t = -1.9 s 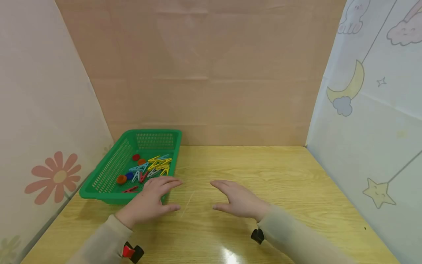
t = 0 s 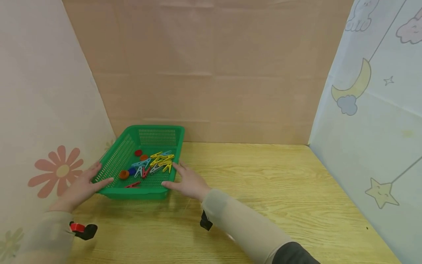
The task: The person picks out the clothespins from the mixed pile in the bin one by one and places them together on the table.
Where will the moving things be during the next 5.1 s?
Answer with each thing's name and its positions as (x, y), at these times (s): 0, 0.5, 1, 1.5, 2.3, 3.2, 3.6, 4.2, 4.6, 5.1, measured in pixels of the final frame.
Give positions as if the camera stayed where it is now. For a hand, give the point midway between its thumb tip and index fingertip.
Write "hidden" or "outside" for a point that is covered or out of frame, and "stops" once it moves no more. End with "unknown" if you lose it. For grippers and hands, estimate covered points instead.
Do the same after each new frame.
green plastic basket: (142, 161) (140, 161) (139, 161) (146, 161) (169, 162) stops
left hand: (104, 172) (99, 179) (99, 178) (108, 179) (135, 180) (136, 182) (137, 182) (136, 182) (136, 182) (132, 165)
right hand: (168, 174) (169, 178) (170, 179) (178, 180) (206, 180) stops

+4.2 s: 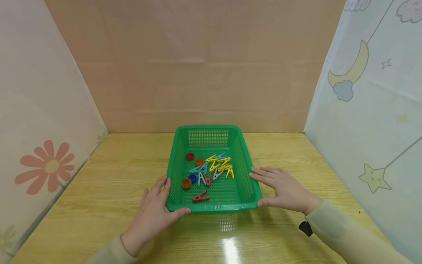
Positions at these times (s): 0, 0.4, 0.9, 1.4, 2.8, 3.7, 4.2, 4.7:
left hand: (181, 196) (180, 195) (172, 176) (174, 176) (175, 179) unknown
right hand: (257, 192) (257, 192) (257, 192) (257, 192) (253, 181) (196, 149) (209, 158) (218, 161)

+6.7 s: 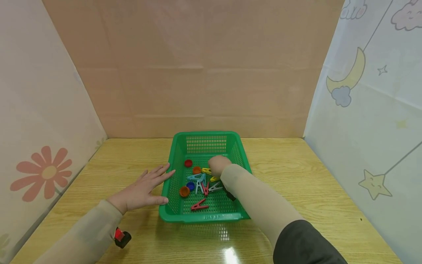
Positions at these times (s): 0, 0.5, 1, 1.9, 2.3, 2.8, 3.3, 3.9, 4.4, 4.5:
yellow clothespin: (207, 171) (206, 165) (208, 152) (247, 132) (253, 145) (250, 156) (249, 161) stops
right hand: (217, 174) (216, 168) (218, 155) (253, 139) (259, 152) (254, 164) (254, 169) (254, 171) (257, 164) (258, 161)

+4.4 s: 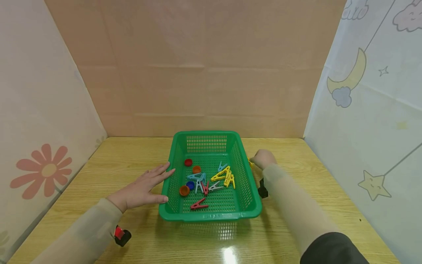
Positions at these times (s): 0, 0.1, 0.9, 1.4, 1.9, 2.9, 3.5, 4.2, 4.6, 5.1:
right hand: (257, 164) (257, 161) (252, 139) (223, 140) (203, 152) (201, 178) (200, 181) (206, 178) (207, 180) (207, 176)

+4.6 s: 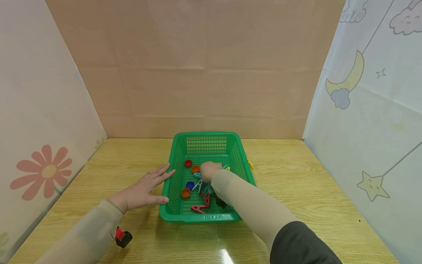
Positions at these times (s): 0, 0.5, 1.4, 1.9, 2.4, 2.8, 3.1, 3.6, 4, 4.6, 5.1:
light blue clothespin: (198, 175) (198, 174) (195, 153) (209, 140) (229, 133) (245, 132) (255, 140) (255, 152) (255, 155) (254, 160) (255, 162)
right hand: (207, 180) (207, 176) (201, 157) (215, 143) (236, 137) (250, 138) (261, 145) (261, 160) (261, 163) (260, 168) (260, 170)

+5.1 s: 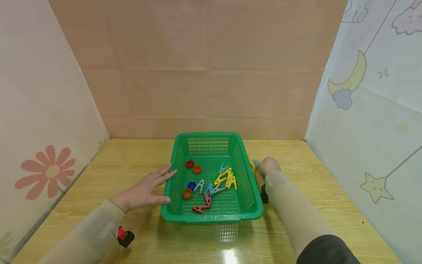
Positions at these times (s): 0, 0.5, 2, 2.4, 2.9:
right hand: (262, 170) (262, 171) (267, 152) (259, 139) unknown

